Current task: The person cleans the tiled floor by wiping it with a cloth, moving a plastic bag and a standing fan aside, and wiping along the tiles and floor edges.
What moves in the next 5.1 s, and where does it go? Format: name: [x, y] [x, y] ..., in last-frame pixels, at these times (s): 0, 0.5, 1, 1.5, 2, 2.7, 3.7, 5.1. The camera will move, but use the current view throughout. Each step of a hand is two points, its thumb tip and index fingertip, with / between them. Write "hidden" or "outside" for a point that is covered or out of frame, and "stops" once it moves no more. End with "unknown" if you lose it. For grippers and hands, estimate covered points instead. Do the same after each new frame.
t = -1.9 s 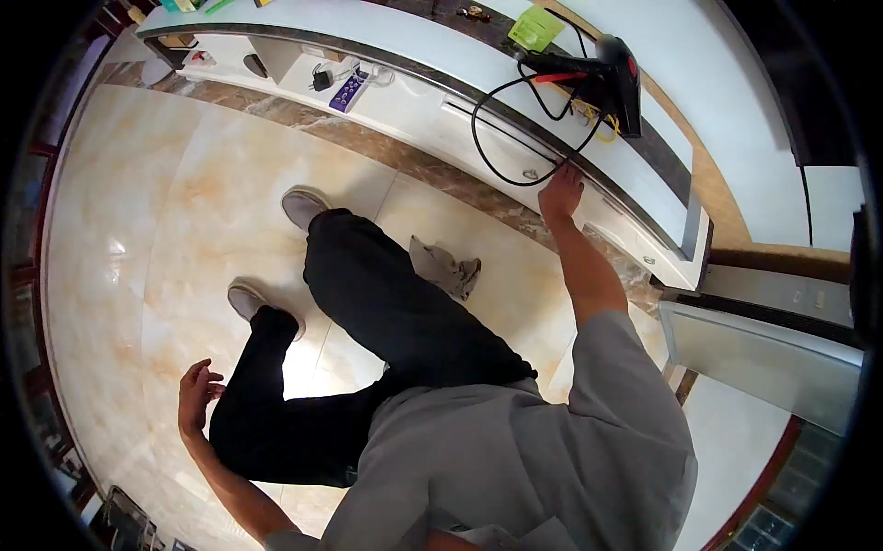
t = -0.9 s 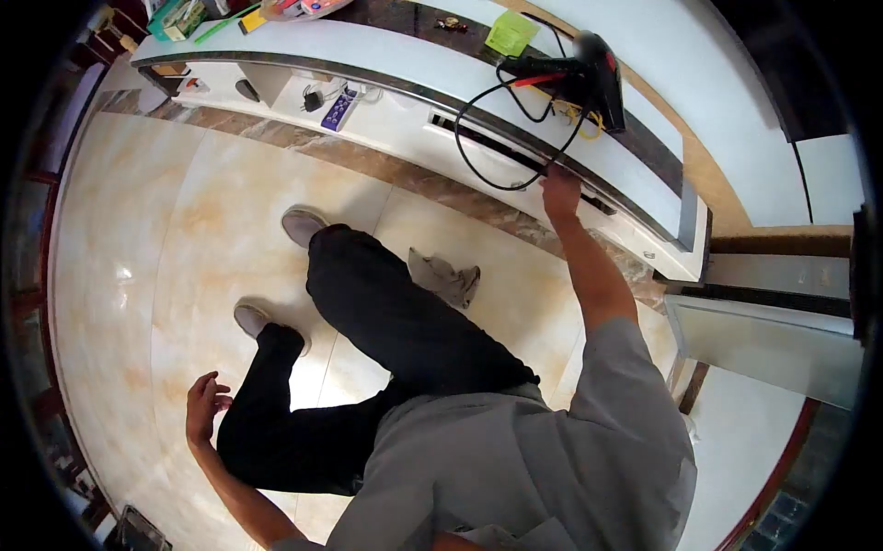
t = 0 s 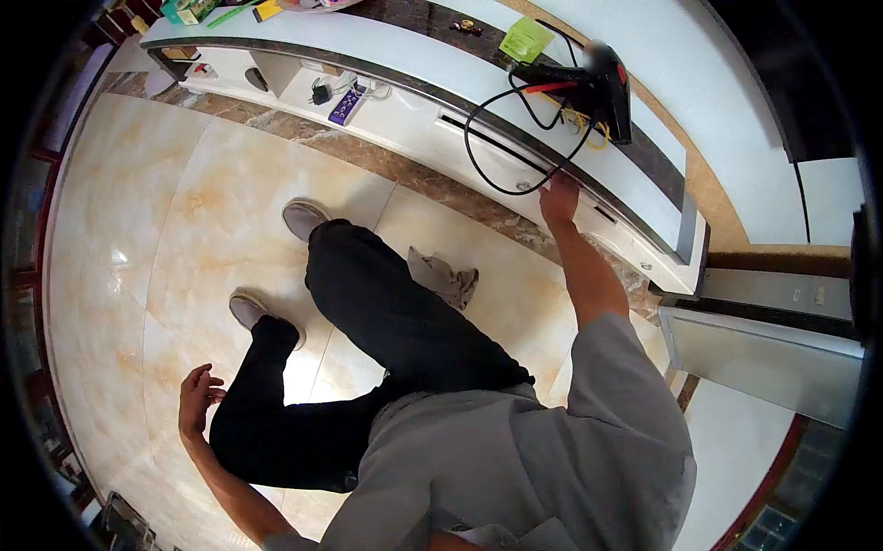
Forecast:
gray cleaning cloth: [444, 278] [444, 278] [444, 278] [444, 278] [444, 278] [417, 234] [327, 166] [210, 235]
white cabinet drawer: [516, 175] [513, 177] [514, 181] [504, 183] [501, 175] [201, 224] stops
left hand: [205, 372]/[210, 365] [205, 372]/[210, 366] [204, 374]/[210, 367] [204, 378]/[209, 371] [204, 376]/[209, 370] [209, 460]/[215, 442] [226, 491]/[238, 486] [259, 354]/[242, 375]
right hand: [542, 188]/[553, 171] [544, 189]/[546, 175] [549, 185]/[553, 173] [542, 189]/[561, 173] [515, 200]/[523, 181] [424, 231]/[423, 218] [323, 181]/[326, 167] [235, 222]/[222, 215]

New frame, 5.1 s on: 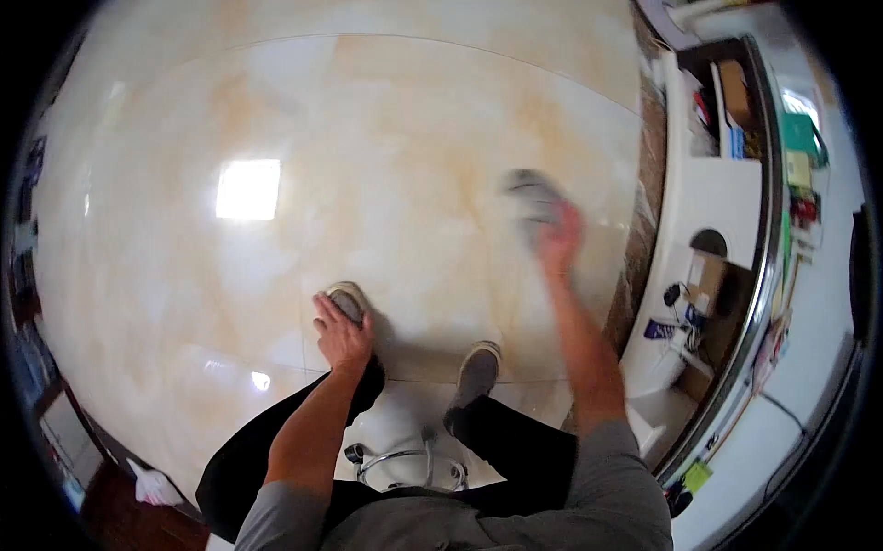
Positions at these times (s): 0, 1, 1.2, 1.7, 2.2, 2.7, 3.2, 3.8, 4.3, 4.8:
gray cleaning cloth: [534, 202] [542, 158] [487, 96] [417, 119] [420, 104] [416, 105] [492, 61] [543, 92] [356, 156] [337, 173]
right hand: [546, 228]/[555, 206] [543, 161]/[548, 148] [472, 122]/[472, 108] [427, 132]/[436, 105] [407, 126]/[409, 110] [411, 127]/[405, 108] [487, 90]/[482, 71] [536, 110]/[541, 102] [386, 168]/[382, 146] [332, 204]/[333, 189]

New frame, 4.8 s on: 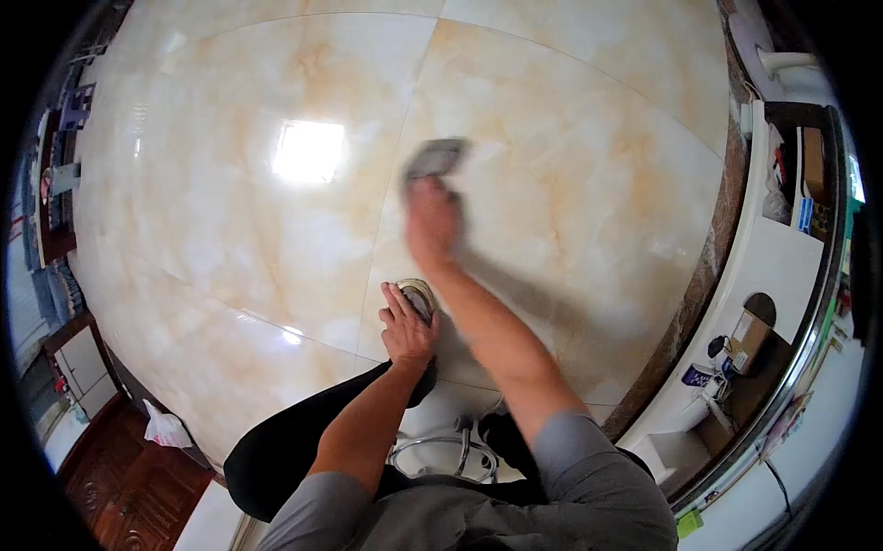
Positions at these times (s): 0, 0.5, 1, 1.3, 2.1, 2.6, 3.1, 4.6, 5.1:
gray cleaning cloth: [433, 174] [490, 217] [418, 215] [339, 196] [626, 265] [686, 309] [578, 424] [533, 493] [567, 428]
left hand: [430, 319]/[391, 288] [431, 318]/[389, 289] [426, 320]/[390, 288] [430, 318]/[391, 288] [440, 312]/[403, 286] [440, 310]/[406, 286] [420, 365]/[388, 333] [366, 505]/[335, 482] [402, 454]/[362, 431]
right hand: [420, 202]/[423, 186] [462, 246]/[465, 221] [402, 235]/[405, 215] [349, 209]/[347, 182] [599, 286]/[609, 274] [672, 318]/[677, 309] [569, 437]/[576, 433] [533, 496]/[547, 489] [547, 425]/[561, 422]

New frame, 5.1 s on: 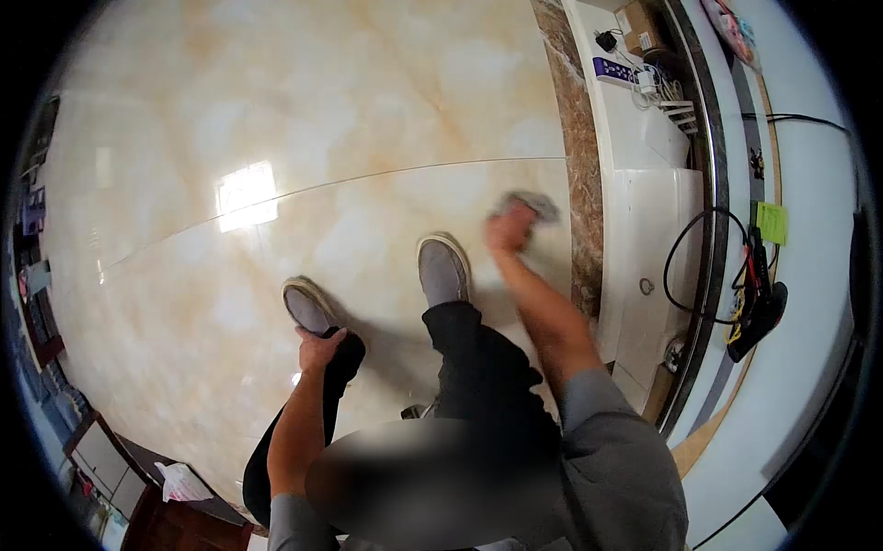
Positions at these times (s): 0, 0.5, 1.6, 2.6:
gray cleaning cloth: [526, 209] [565, 180] [523, 134] [398, 108]
left hand: [346, 333]/[296, 326] [329, 314]/[287, 323] stops
right hand: [498, 217]/[513, 206] [552, 189]/[563, 178] [515, 152]/[520, 138] [388, 133]/[391, 113]

